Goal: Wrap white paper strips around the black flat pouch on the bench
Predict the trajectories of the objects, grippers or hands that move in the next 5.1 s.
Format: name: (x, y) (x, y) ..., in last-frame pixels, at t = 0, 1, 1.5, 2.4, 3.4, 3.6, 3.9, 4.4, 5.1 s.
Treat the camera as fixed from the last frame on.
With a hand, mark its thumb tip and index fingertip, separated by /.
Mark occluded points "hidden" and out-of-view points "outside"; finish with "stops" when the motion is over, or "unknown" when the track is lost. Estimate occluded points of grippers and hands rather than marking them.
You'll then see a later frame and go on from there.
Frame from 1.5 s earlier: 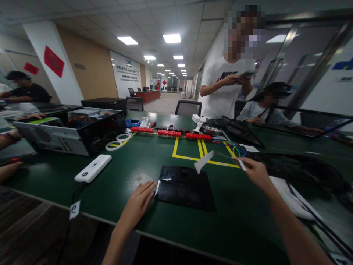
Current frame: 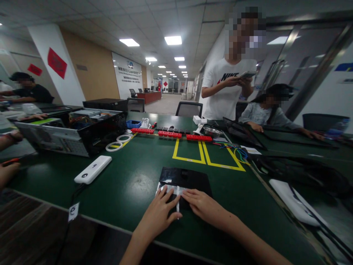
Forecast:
black flat pouch: (184, 185) (186, 188) (195, 184) (245, 181) (246, 181) (246, 181) (246, 181) (245, 180) (199, 189)
white flat ribbon strip: (178, 190) (184, 192) (195, 189) (241, 182) (251, 185) (265, 170) (279, 176) (267, 182) (267, 182)
left hand: (180, 216)/(181, 196) (153, 191)/(157, 184) (152, 195)/(155, 188) unknown
right hand: (191, 205)/(179, 195) (189, 209)/(182, 185) (203, 204)/(193, 178) (254, 190)/(242, 176) (252, 185)/(249, 184) (269, 173)/(267, 172) (280, 175)/(279, 168) (239, 193)/(234, 175) (188, 212)/(189, 182)

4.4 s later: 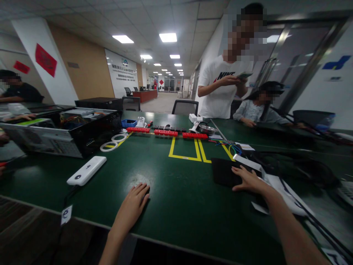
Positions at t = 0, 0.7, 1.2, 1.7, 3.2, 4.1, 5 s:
black flat pouch: (237, 175) (193, 185) (184, 190) (184, 185) stops
white flat ribbon strip: (263, 174) (263, 174) (263, 174) (250, 175) (180, 187) (179, 188) (180, 191)
left hand: (148, 195)/(150, 186) (152, 198)/(156, 188) (165, 209)/(169, 194) (167, 205)/(169, 191) (178, 209)/(179, 192) (176, 210)/(178, 194) (168, 201)/(173, 193)
right hand: (233, 188)/(228, 171) (183, 209)/(184, 179) (189, 190)/(185, 179) (250, 183)/(246, 176) (188, 196)/(178, 191) (192, 211)/(176, 196) (187, 208)/(177, 198)

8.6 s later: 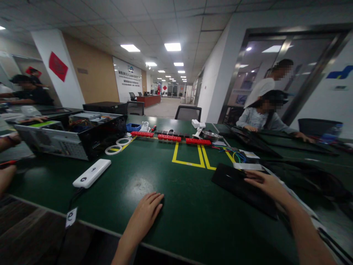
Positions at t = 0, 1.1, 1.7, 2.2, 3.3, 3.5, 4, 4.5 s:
white flat ribbon strip: (265, 172) (265, 172) (265, 172) hidden (184, 195) (183, 195) stops
left hand: (161, 205)/(165, 195) (164, 209)/(171, 196) (167, 209)/(171, 196) (166, 209)/(171, 196) (161, 203)/(166, 194) (165, 206)/(170, 197) (184, 224)/(181, 199) (185, 226)/(181, 199)

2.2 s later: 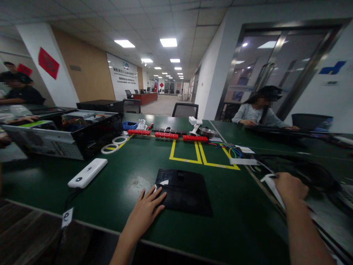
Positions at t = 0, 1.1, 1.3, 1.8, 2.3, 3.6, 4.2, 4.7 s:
black flat pouch: (182, 191) (182, 191) (182, 191) (182, 191) (182, 191) (181, 190) (187, 188) (216, 183)
white flat ribbon strip: hidden (178, 191) (177, 191) (176, 193) (175, 192) (176, 197) (184, 193) (212, 185)
left hand: (163, 205)/(167, 193) (157, 199)/(162, 191) (161, 202)/(166, 193) (180, 219)/(177, 195) (181, 221)/(178, 195) (156, 198)/(161, 187) (146, 197)/(153, 189) (147, 198)/(154, 190)

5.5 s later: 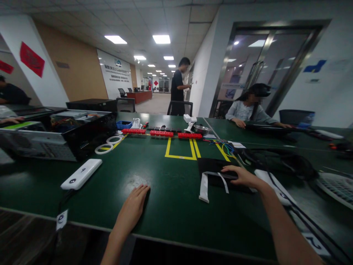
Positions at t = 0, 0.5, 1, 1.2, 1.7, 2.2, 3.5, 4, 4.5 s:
black flat pouch: (223, 174) (226, 175) (226, 175) (226, 175) (222, 173) (210, 175) (179, 185) stops
white flat ribbon strip: (220, 174) (233, 163) (252, 162) (246, 161) (246, 166) (246, 166) (246, 166) (245, 167) (226, 159)
left hand: (144, 195)/(151, 187) (143, 195)/(151, 188) (144, 195)/(151, 188) (144, 195)/(151, 188) (144, 195)/(150, 187) (144, 195)/(151, 187) (155, 202)/(161, 192) (157, 205)/(162, 193) (153, 199)/(158, 187)
right hand: (233, 182)/(222, 172) (238, 164)/(234, 163) (250, 162)/(250, 158) (239, 161)/(239, 156) (224, 183)/(219, 166) (211, 188)/(208, 169) (215, 163)/(213, 154) (248, 170)/(244, 172) (230, 160)/(224, 156)

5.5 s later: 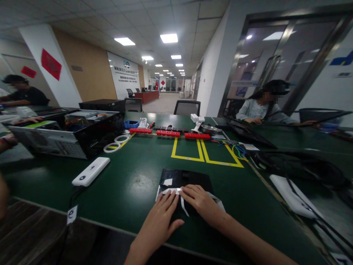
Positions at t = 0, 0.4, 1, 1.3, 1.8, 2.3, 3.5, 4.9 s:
black flat pouch: (186, 188) (186, 188) (186, 188) (186, 188) (186, 188) (186, 191) (236, 176) (238, 177)
white flat ribbon strip: (180, 191) (179, 191) (178, 192) (178, 192) (180, 193) (179, 194) (231, 176) (264, 162)
left hand: (181, 220)/(181, 195) (181, 220)/(179, 195) (181, 220)/(177, 196) (180, 219)/(177, 196) (172, 207)/(173, 195) (148, 194)/(151, 189) (150, 197)/(153, 191) (153, 200)/(156, 195)
right hand: (188, 200)/(178, 192) (185, 204)/(176, 195) (189, 213)/(174, 200) (190, 220)/(174, 204) (191, 218)/(177, 201) (190, 216)/(181, 187) (246, 183)/(238, 173) (242, 176)/(241, 166)

